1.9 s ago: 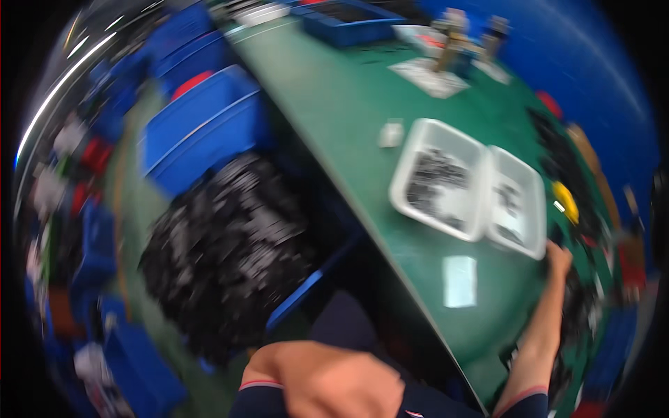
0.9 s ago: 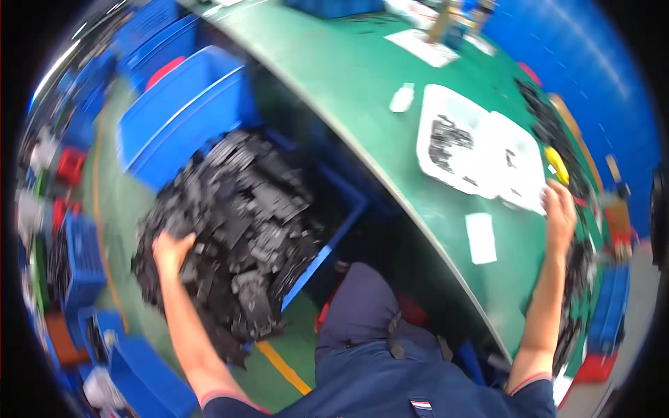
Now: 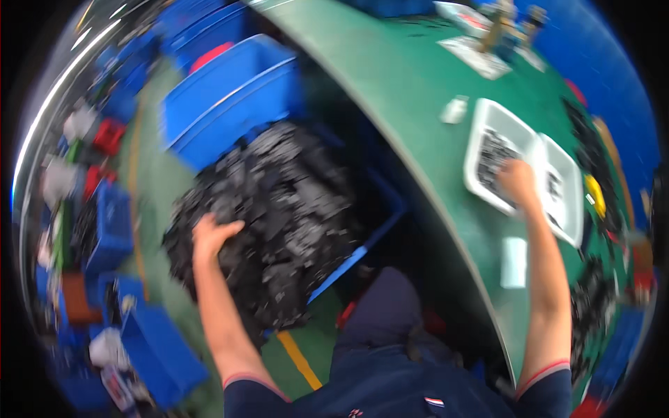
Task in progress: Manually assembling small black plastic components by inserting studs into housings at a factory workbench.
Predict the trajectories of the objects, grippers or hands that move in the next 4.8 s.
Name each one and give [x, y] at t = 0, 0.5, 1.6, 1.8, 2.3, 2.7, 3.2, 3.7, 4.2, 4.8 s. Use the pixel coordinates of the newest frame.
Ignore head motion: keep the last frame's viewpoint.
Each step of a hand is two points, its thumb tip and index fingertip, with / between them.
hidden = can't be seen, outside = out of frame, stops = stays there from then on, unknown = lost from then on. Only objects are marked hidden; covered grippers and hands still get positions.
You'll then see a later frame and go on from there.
black plastic car chassis: [225, 209] [235, 213] [480, 306] [482, 300] [488, 292] [485, 292] [504, 301] [513, 311] stops
small black plastic tab: hidden hidden [528, 282] [527, 268] [516, 250] [517, 250] [533, 300] [534, 311] stops
left hand: [237, 227]/[213, 216] [257, 228]/[217, 207] [485, 308]/[480, 293] [488, 306]/[488, 291] [498, 292]/[499, 276] [496, 292]/[496, 277] [510, 318]/[514, 294] [514, 333]/[520, 310] [512, 335]/[517, 309] [504, 336]/[511, 312]
right hand: [503, 172]/[503, 173] [535, 175]/[532, 168] [531, 286]/[530, 280] [530, 272]/[529, 268] [520, 251]/[520, 246] [522, 252]/[523, 246] [532, 305]/[539, 304] [529, 317]/[540, 316] stops

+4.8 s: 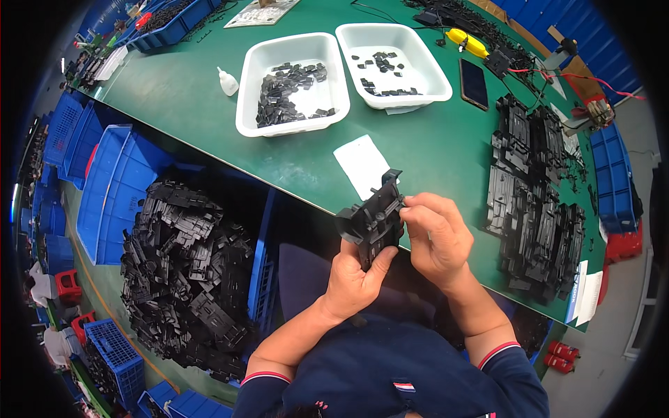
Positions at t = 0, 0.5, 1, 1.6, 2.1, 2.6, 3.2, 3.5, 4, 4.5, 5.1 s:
black plastic car chassis: [375, 223] [323, 232] [289, 237] [298, 246] [337, 230] [344, 221] [346, 220] [346, 219] [352, 206] [361, 208] [362, 210]
small black plastic tab: [401, 203] hidden hidden hidden hidden hidden hidden hidden [379, 189] [386, 196] [384, 196]
small black plastic tab: hidden hidden hidden [304, 89] [383, 141] [381, 151] [367, 150] [370, 145] [353, 222] [357, 237] [357, 240]
left hand: [394, 253]/[382, 222] [341, 239]/[331, 213] [306, 243]/[295, 219] [316, 251]/[307, 227] [344, 232]/[342, 213] [353, 219]/[357, 201] [353, 214]/[359, 198] [354, 214]/[359, 198] [373, 235]/[367, 210] [372, 245]/[369, 219] [368, 246]/[365, 221]
right hand: [408, 214]/[406, 208] [359, 149]/[354, 137] [327, 99]/[327, 100] [315, 92]/[309, 88] [389, 140]/[386, 138] [385, 150]/[382, 146] [372, 147]/[370, 142] [380, 147]/[374, 139] [369, 228]/[361, 224] [371, 242]/[363, 241] [371, 246]/[361, 243]

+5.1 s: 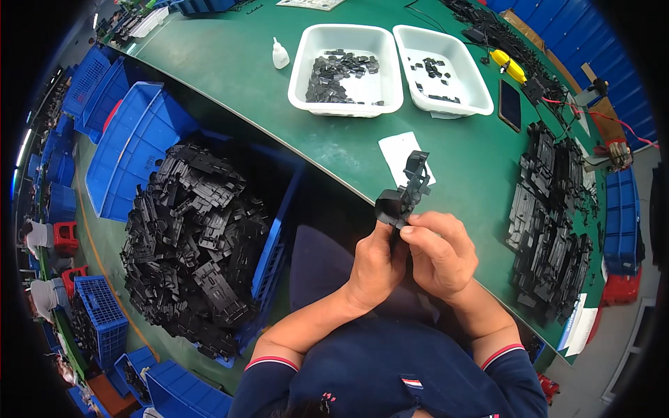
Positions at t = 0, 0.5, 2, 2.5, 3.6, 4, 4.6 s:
black plastic car chassis: [402, 200] [395, 196] [338, 218] [344, 219] [382, 203] [381, 204] [366, 191]
small black plastic tab: hidden hidden hidden [442, 80] [410, 146] [410, 144] [425, 238]
left hand: [401, 236]/[404, 210] [396, 238]/[397, 207] [352, 220]/[351, 201] [359, 219]/[357, 201] [392, 198]/[393, 184] [394, 197]/[396, 184] [375, 184]/[378, 163]
right hand: [410, 234]/[408, 227] [399, 231]/[395, 223] [439, 97]/[442, 90] [445, 83]/[443, 82] [416, 146]/[414, 140] [417, 144]/[415, 137] [431, 246]/[429, 240]

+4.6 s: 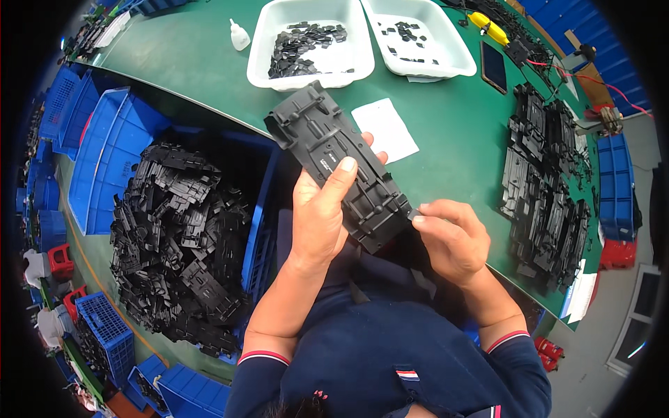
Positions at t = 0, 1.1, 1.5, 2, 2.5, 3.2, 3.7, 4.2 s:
black plastic car chassis: [341, 167] [329, 174] [332, 178] [317, 176] [318, 176] [369, 181] [367, 182] [356, 177]
small black plastic tab: hidden hidden hidden hidden [436, 41] [416, 118] [388, 115] [405, 129]
left hand: [350, 159]/[352, 135] [364, 196]/[361, 149] [367, 203]/[363, 156] [329, 181]/[327, 155] [330, 180]/[326, 156] [378, 173]/[380, 158] [377, 175]/[378, 159] [368, 169]/[373, 151]
right hand: [420, 222]/[417, 216] [421, 227]/[418, 218] [418, 226]/[417, 217] [436, 61]/[439, 58] [436, 43]/[436, 44] [421, 120]/[418, 116] [397, 115]/[394, 110] [421, 137]/[413, 123]

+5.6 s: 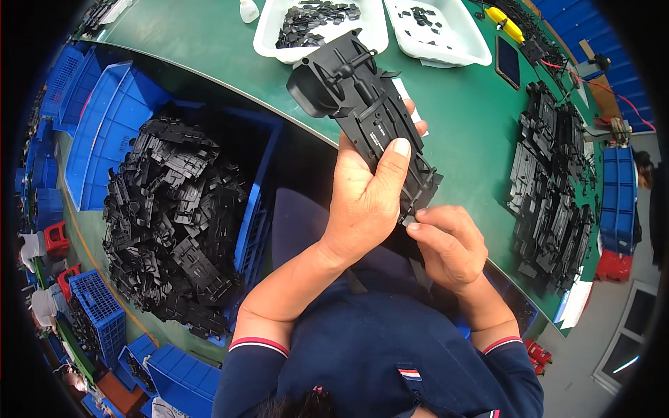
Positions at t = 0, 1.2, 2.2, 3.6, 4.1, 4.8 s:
black plastic car chassis: [374, 127] [378, 134] [393, 139] [475, 107] stops
small black plastic tab: [409, 220] [411, 227] [433, 226] hidden hidden hidden
large stack of black chassis: [550, 214] [550, 214] [550, 214] [550, 214] [543, 233] [551, 233]
left hand: [406, 140]/[389, 99] [409, 152]/[395, 107] [419, 149]/[410, 112] [528, 210]/[514, 151] [520, 172]/[483, 132] [531, 200]/[516, 179]
right hand: [414, 230]/[416, 224] [422, 235]/[419, 230] [435, 234]/[446, 228] [579, 259]/[571, 258] [579, 251]/[566, 259] [580, 255]/[565, 247]

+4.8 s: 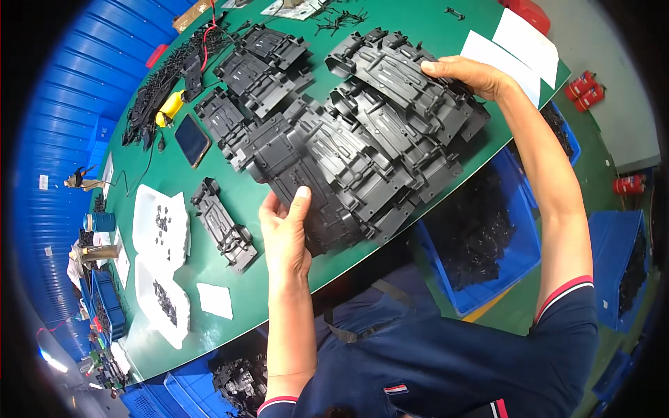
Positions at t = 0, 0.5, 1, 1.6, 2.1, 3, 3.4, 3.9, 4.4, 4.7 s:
large stack of black chassis: [361, 141] [375, 148] [399, 152] [497, 213] [515, 254] hidden hidden hidden hidden hidden
small stack of black chassis: [251, 89] [251, 89] [251, 89] [251, 89] [251, 89] [256, 86] [265, 94] [284, 105] [370, 126] [412, 133]
left hand: [299, 186]/[285, 185] [325, 178]/[332, 175] [328, 161]/[345, 159] [502, 225]/[488, 214] [529, 244]/[509, 235] [230, 100]/[211, 143] [244, 92]/[243, 123] [251, 109]/[266, 114] [343, 134]/[356, 133] [380, 144]/[389, 143]
right hand: [423, 67]/[419, 81] [426, 86]/[419, 86] [436, 89]/[427, 104] [556, 206]/[542, 189] [534, 262]/[527, 259] [378, 36]/[375, 37] [263, 46]/[290, 45] [298, 61]/[307, 61] [413, 88]/[404, 76] [475, 116]/[455, 97]

